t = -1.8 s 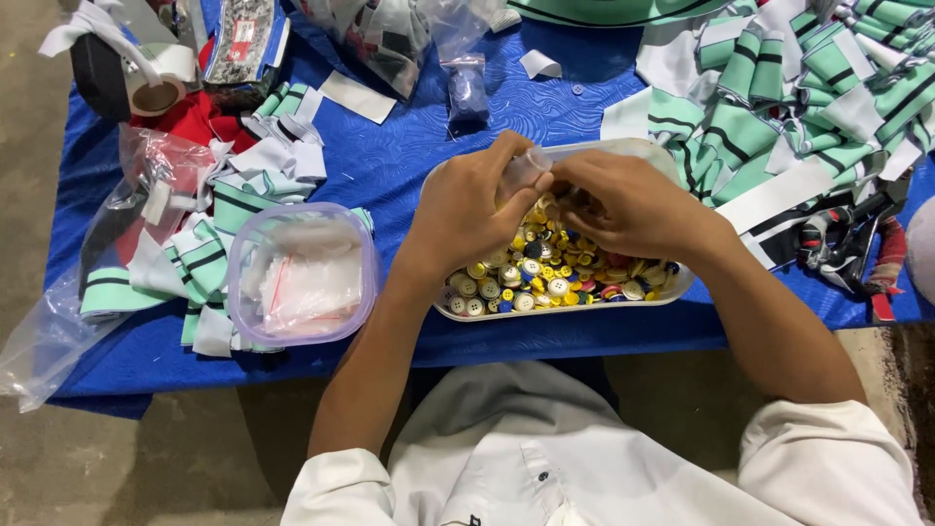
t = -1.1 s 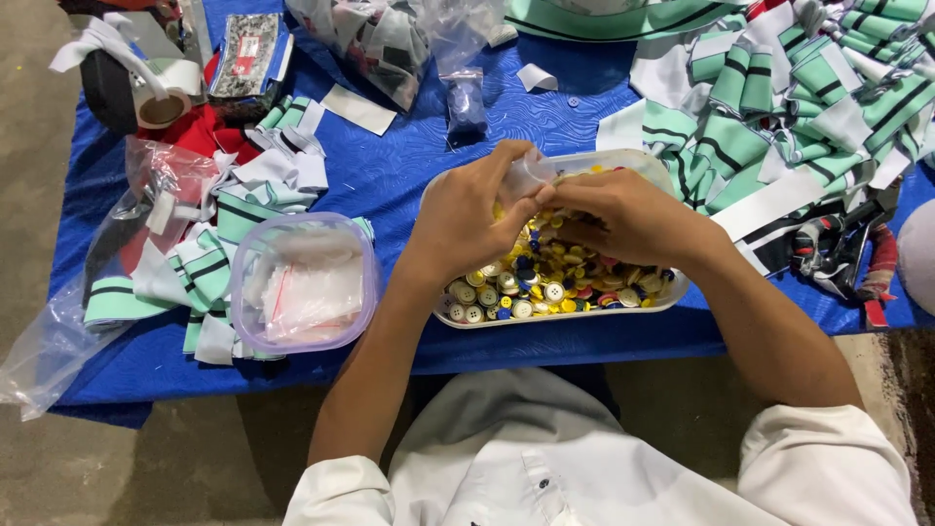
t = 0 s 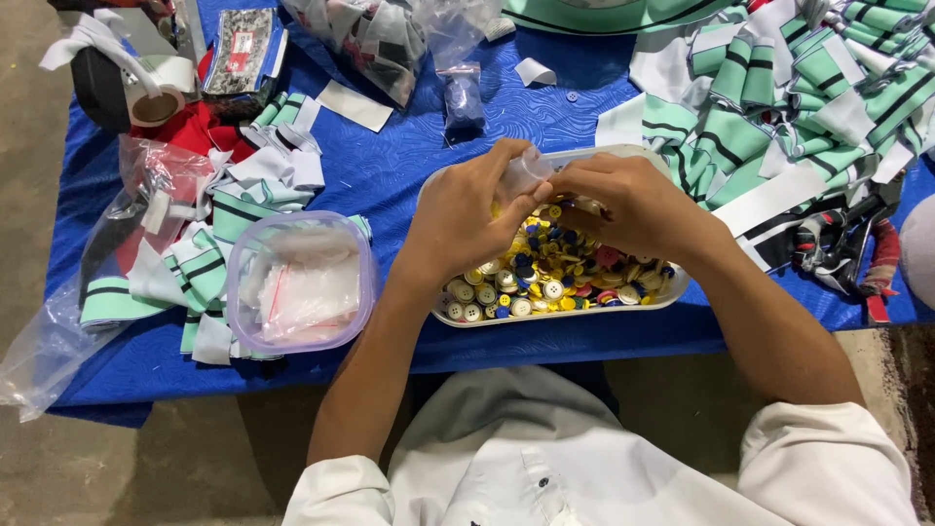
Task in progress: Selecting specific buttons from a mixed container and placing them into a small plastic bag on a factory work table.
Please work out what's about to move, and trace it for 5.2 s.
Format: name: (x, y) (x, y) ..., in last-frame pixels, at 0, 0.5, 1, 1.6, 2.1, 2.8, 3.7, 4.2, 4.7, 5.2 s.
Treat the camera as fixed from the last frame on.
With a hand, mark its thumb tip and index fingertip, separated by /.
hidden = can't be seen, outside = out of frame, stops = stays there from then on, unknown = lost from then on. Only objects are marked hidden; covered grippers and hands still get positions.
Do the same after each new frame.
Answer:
small clear zip bag with yellow buttons: (522, 177) (519, 173) (514, 169) (514, 170) (516, 172) (526, 178) (511, 161) stops
left hand: (544, 195)/(532, 155) (540, 189)/(530, 156) (539, 180)/(522, 149) (539, 181)/(522, 153) (539, 184)/(524, 153) (549, 200)/(526, 158) (540, 173)/(521, 151) stops
right hand: (557, 215)/(542, 195) (567, 189)/(541, 174) (573, 189)/(547, 159) (565, 189)/(537, 176) (575, 189)/(542, 175) (578, 162)/(566, 164) (554, 255)/(535, 239) (550, 247)/(530, 241) (555, 221)/(537, 217) (559, 207)/(537, 198)

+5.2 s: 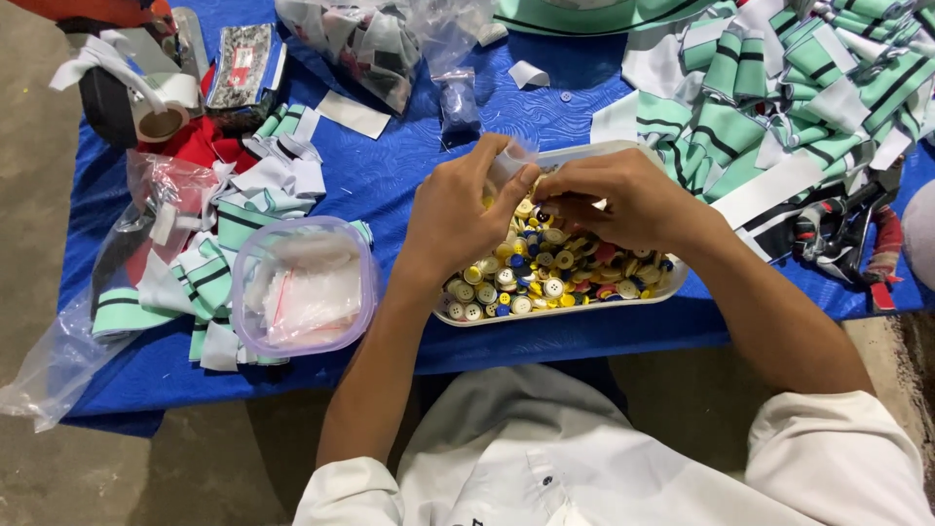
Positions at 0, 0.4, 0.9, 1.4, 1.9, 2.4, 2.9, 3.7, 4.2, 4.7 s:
small clear zip bag with yellow buttons: (507, 167) (507, 171) (507, 172) (509, 174) (510, 172) (508, 177) (514, 178) (530, 195) stops
left hand: (535, 172)/(520, 161) (537, 175)/(519, 163) (538, 176)/(520, 165) (539, 178)/(519, 163) (538, 184)/(522, 162) (538, 187)/(522, 164) (534, 196)/(519, 169) (543, 220)/(545, 175) stops
right hand: (555, 205)/(533, 197) (556, 204)/(537, 195) (559, 199)/(535, 190) (556, 191)/(532, 184) (573, 178)/(543, 165) (560, 196)/(537, 185) (555, 192)/(541, 176) (565, 173)/(548, 168) (564, 177)/(555, 168) (567, 157)/(550, 158)

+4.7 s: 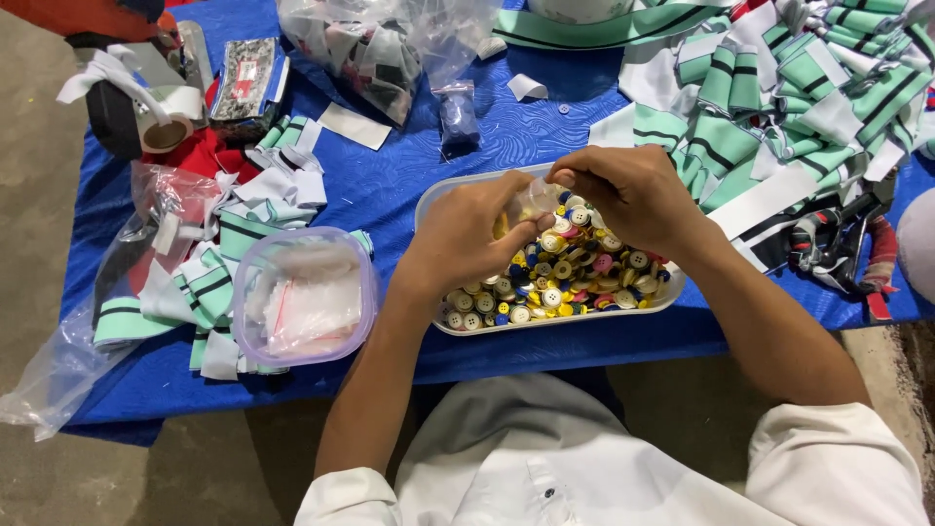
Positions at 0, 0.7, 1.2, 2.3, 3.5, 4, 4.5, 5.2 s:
small clear zip bag with yellow buttons: (530, 203) (526, 203) (527, 198) (525, 199) (508, 178) (499, 145) (504, 155) (505, 166)
left hand: (541, 231)/(539, 186) (540, 228)/(535, 186) (538, 221)/(533, 182) (540, 223)/(535, 187) (524, 216)/(519, 151) (498, 189)/(491, 110) (518, 191)/(510, 136) (520, 186)/(520, 148)
right hand: (564, 169)/(547, 170) (550, 192)/(553, 198) (569, 190)/(617, 224) (557, 186)/(587, 204) (539, 246)/(528, 220) (541, 310)/(511, 245) (557, 263)/(524, 237) (557, 243)/(528, 219)

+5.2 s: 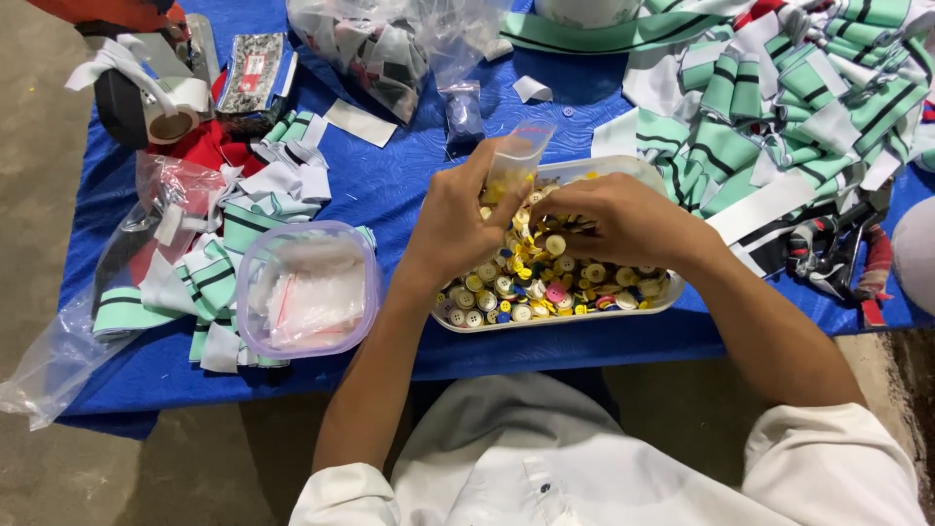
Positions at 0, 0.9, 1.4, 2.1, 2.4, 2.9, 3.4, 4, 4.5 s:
small clear zip bag with yellow buttons: (514, 164) (525, 178) (513, 178) (515, 184) (515, 188) (510, 187) (509, 184) (509, 184) (520, 185)
left hand: (529, 183)/(531, 146) (534, 188)/(544, 171) (538, 192)/(535, 157) (545, 195)/(536, 175) (548, 199)/(538, 175) (543, 195)/(537, 176) (534, 195)/(539, 173) (540, 191)/(537, 167) (542, 199)/(535, 169)
right hand: (562, 242)/(534, 218) (549, 228)/(554, 218) (544, 217)/(553, 206) (561, 200)/(555, 179) (554, 203)/(551, 192) (555, 208)/(576, 227) (577, 250)/(575, 247) (571, 264)/(569, 246) (581, 228)/(566, 220)

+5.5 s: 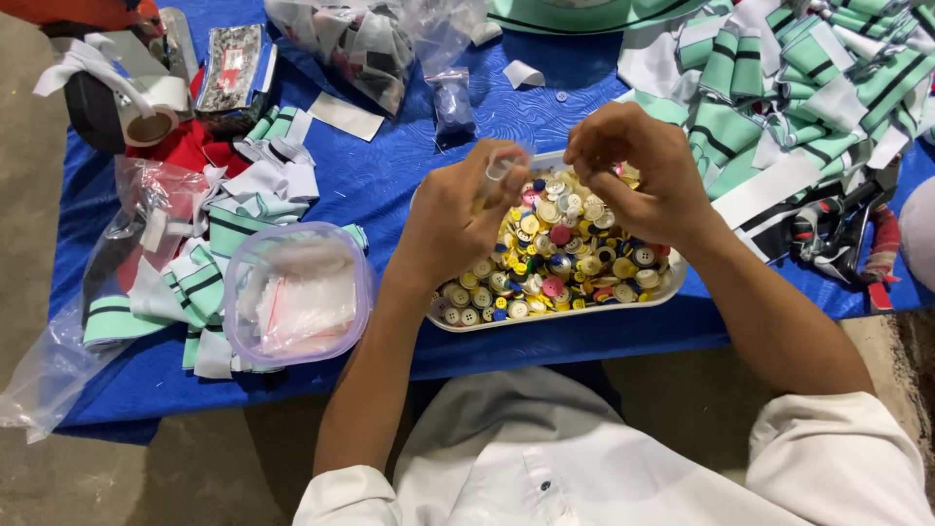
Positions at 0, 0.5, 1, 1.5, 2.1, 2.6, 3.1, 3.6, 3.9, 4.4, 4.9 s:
small clear zip bag with yellow buttons: (495, 177) (497, 178) (499, 177) (496, 181) (502, 181) (504, 183) (522, 192) (487, 173) (502, 178) stops
left hand: (530, 177)/(531, 167) (533, 182)/(527, 166) (532, 182)/(523, 172) (529, 182)/(523, 173) (530, 186)/(524, 176) (530, 188)/(524, 178) (548, 213)/(533, 189) (519, 170)/(514, 170) (532, 183)/(518, 181) stops
right hand: (575, 161)/(572, 149) (577, 205)/(583, 210) (563, 215)/(567, 209) (548, 232)/(529, 226) (543, 252)/(523, 240) (550, 241)/(535, 230) (563, 180)/(549, 174) (540, 238)/(519, 233) (548, 270)/(521, 261) (556, 193)/(533, 182) (559, 201)/(543, 199)

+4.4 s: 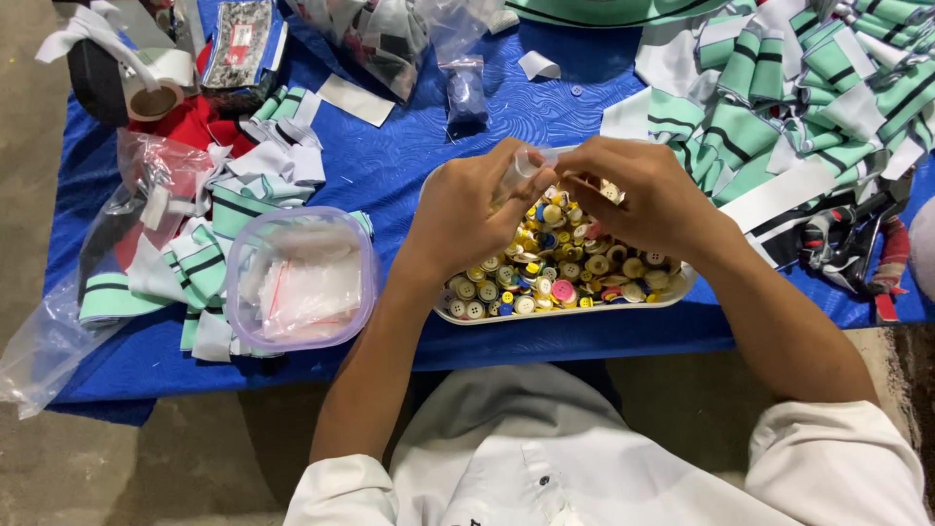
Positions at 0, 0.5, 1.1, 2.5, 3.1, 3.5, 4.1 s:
small clear zip bag with yellow buttons: (519, 172) (522, 174) (534, 189) (526, 167) stops
left hand: (545, 182)/(536, 173) (547, 180)/(536, 176) (552, 217)/(541, 181) (551, 182)/(537, 165) stops
right hand: (571, 187)/(549, 176) (573, 196)/(558, 193) (577, 182)/(559, 167) (574, 190)/(551, 181) (576, 183)/(542, 166) (581, 195)/(550, 182) (566, 218)/(558, 205)

